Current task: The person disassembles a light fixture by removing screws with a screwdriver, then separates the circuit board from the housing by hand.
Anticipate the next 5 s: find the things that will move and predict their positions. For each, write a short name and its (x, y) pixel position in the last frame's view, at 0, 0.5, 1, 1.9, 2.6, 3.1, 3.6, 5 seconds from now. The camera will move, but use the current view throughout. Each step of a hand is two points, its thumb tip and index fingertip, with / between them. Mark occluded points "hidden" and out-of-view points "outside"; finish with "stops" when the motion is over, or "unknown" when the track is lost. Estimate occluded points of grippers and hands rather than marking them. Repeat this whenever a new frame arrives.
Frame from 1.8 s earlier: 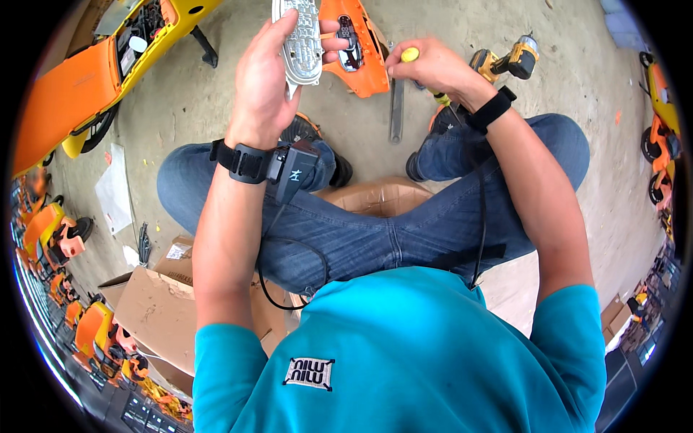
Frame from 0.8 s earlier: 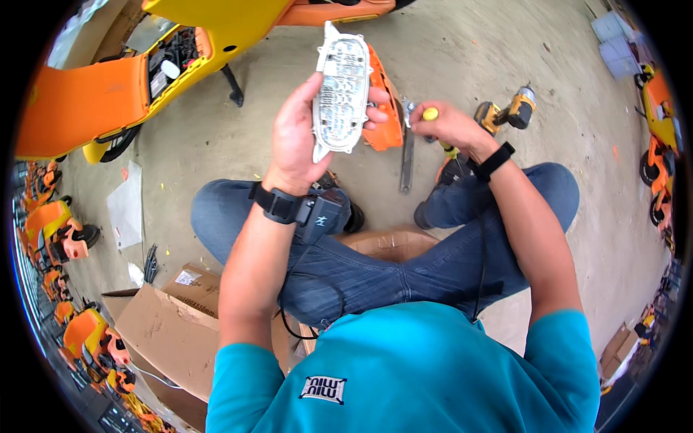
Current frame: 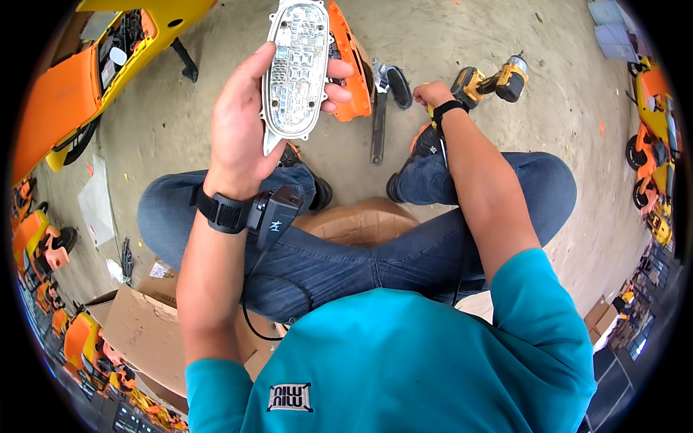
white oval light fixture housing: (296, 69) (311, 45) (346, 8) (360, 21) (356, 48) (364, 43) (357, 42) (347, 22)
oval LED circuit board with reflector: (298, 68) (312, 43) (347, 6) (363, 20) (361, 48) (370, 44) (363, 43) (357, 37)
yellow and black screwdriver: (430, 108) (427, 101) (423, 97) hidden (498, 31) (488, 28) (485, 27) (470, 34)
left hand: (262, 48)/(325, 38) (277, 25)/(342, 16) outside outside (326, 23)/(381, 30) (340, 23)/(384, 29) (331, 24)/(376, 27) (346, 22)/(352, 22)
right hand: (412, 91)/(416, 97) (411, 86)/(416, 91) (415, 95)/(419, 97) outside/(511, 3) (548, 38)/(537, 29) (542, 37)/(532, 30) (537, 37)/(528, 28) (520, 43)/(511, 42)

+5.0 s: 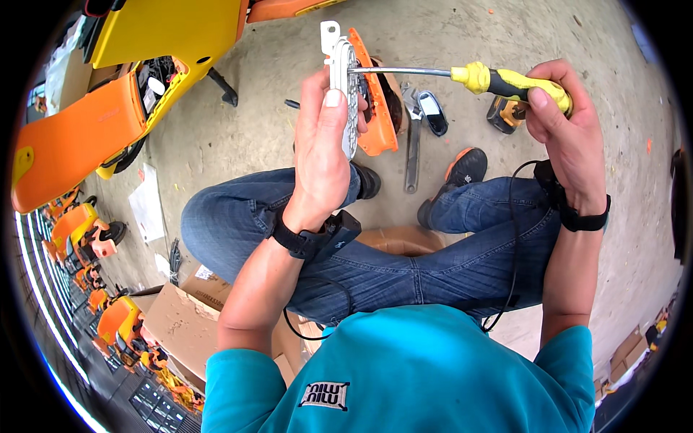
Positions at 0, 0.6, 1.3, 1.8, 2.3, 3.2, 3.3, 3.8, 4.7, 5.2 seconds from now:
white oval light fixture housing: (340, 84) (337, 80) (335, 81) (338, 76) (351, 68) (350, 71) (349, 73) (345, 73) (358, 97) (407, 103)
oval LED circuit board with reflector: (352, 100) (348, 93) (347, 95) (349, 93) (362, 86) (360, 90) (359, 93) (358, 93) (363, 103) (375, 112)
yellow and black screwdriver: (479, 78) (470, 73) (463, 78) (464, 79) (471, 84) (475, 77) (475, 82) (468, 76) (527, 98) (462, 120)
left hand: (334, 91)/(350, 78) (328, 84)/(346, 70) (326, 84)/(347, 72) (332, 83)/(351, 72) (349, 91)/(358, 73) (347, 88)/(358, 73) (344, 87)/(358, 71) (337, 83)/(353, 68) (338, 84)/(377, 78) (401, 118)/(410, 97)
right hand: (537, 85)/(529, 81) (547, 61)/(522, 52) (530, 83)/(514, 74) (543, 77)/(519, 78) (543, 79)/(520, 82) (538, 82)/(527, 66) (536, 79)/(524, 66) (539, 80)/(520, 69) (576, 71)/(566, 60) (422, 110)/(426, 111)

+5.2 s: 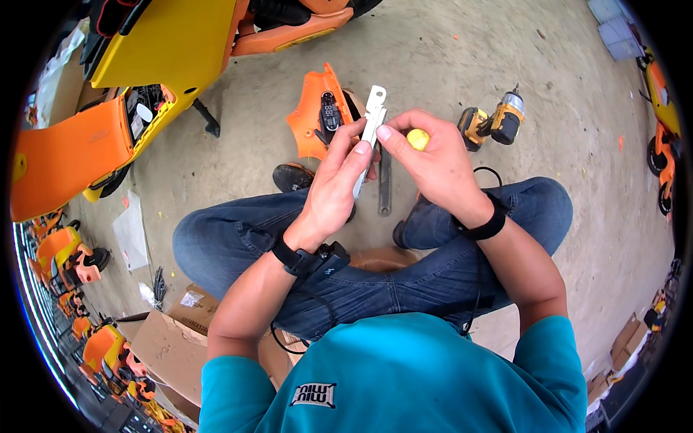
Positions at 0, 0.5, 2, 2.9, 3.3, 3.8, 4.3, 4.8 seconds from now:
white oval light fixture housing: (370, 130) (347, 142) (313, 126) (308, 127) (294, 121) stops
oval LED circuit board with reflector: (342, 139) (352, 146) (318, 126) (314, 126) (301, 122) stops
yellow and black screwdriver: (418, 141) (432, 154) (451, 112) (421, 137) (407, 140) (409, 146) (403, 152) (404, 140)
left hand: (365, 143)/(374, 124) (339, 128)/(360, 125) (288, 112)/(329, 103) (283, 115)/(321, 105) (275, 113)/(305, 105) (277, 114)/(303, 106) (286, 117)/(301, 102) (284, 114)/(301, 102)
right hand: (382, 135)/(387, 136) (407, 111)/(409, 115) (530, 94)/(511, 87) (497, 120)/(481, 108) (477, 116)/(465, 129) (463, 149)/(461, 127) (448, 156)/(451, 143) (454, 135)/(449, 128)

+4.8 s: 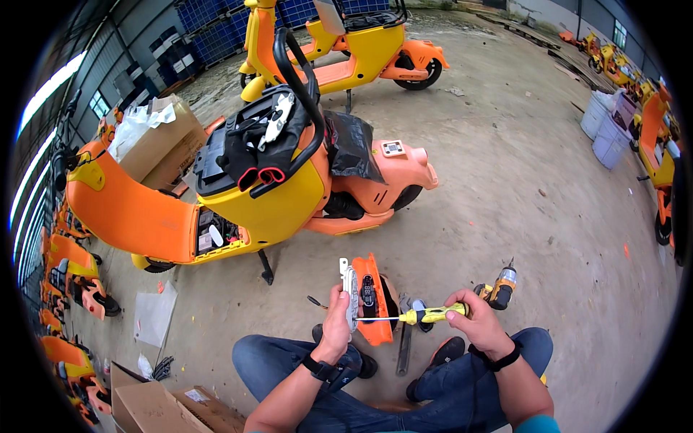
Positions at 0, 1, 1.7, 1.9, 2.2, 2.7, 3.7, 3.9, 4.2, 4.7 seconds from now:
yellow and black screwdriver: (417, 316) (416, 317) (413, 317) (419, 313) (414, 316) (419, 312) (422, 309) (427, 307) (445, 298) (453, 293)
left hand: (343, 291)/(353, 284) (341, 291)/(352, 289) (338, 288)/(352, 287) (340, 287)/(355, 287) (339, 287)/(355, 287) (344, 287)/(357, 287) (342, 288)/(361, 288) (342, 289)/(364, 288) stops
right hand: (448, 312)/(446, 307) (445, 323)/(446, 308) (453, 303)/(443, 306) (456, 304)/(448, 296) (455, 302)/(448, 299) (460, 300)/(452, 292) (459, 306)/(456, 292) (466, 300)/(461, 284) (485, 283)/(476, 271) (496, 273)/(490, 262)

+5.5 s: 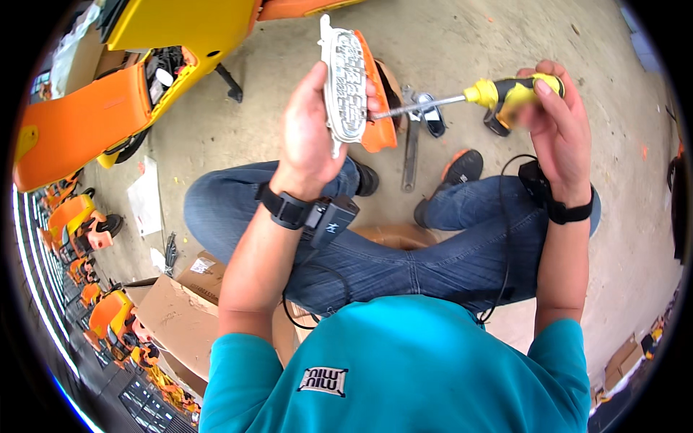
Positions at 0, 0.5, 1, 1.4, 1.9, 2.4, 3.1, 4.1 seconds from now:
white oval light fixture housing: (343, 86) (336, 82) (326, 77) (322, 75) (323, 74) (318, 74) hidden (331, 78)
oval LED circuit board with reflector: (348, 86) (341, 82) (332, 77) (330, 76) (330, 76) (326, 77) hidden (338, 80)
yellow and black screwdriver: (482, 94) (469, 90) (457, 100) (448, 101) (443, 108) (439, 105) (444, 100) (455, 99)
left hand: (315, 66)/(362, 67) (306, 65)/(353, 60) (299, 66)/(337, 58) (297, 64)/(332, 56) (320, 67)/(332, 60) (317, 67)/(328, 59) unknown
right hand: (544, 82)/(531, 63) (529, 80)/(523, 64) (509, 89)/(507, 95) (500, 100)/(498, 105) (502, 101)/(492, 102) (491, 103)/(487, 96) (503, 102)/(499, 90) (513, 96)/(507, 77)

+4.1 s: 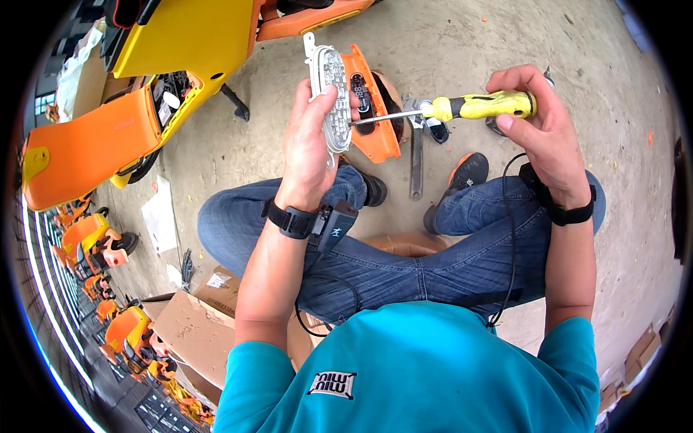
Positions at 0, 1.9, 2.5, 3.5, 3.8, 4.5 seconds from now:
white oval light fixture housing: (329, 97) (337, 101) (371, 105) (378, 110) (378, 108) (379, 99)
oval LED circuit board with reflector: (336, 99) (340, 100) (375, 106) (385, 111) (385, 110) (392, 104)
yellow and black screwdriver: (447, 108) (511, 126) (426, 144) (423, 141) (427, 143) (460, 158)
left hand: (326, 88)/(338, 79) (319, 87)/(356, 77) (365, 96)/(386, 82) (375, 111)/(391, 88) (376, 111)/(391, 87) (398, 117)/(381, 78)
right hand: (503, 99)/(497, 81) (539, 99)/(531, 81) (394, 141)/(403, 140) (396, 146)/(405, 147) (400, 143)/(406, 148) (427, 125)/(429, 123)

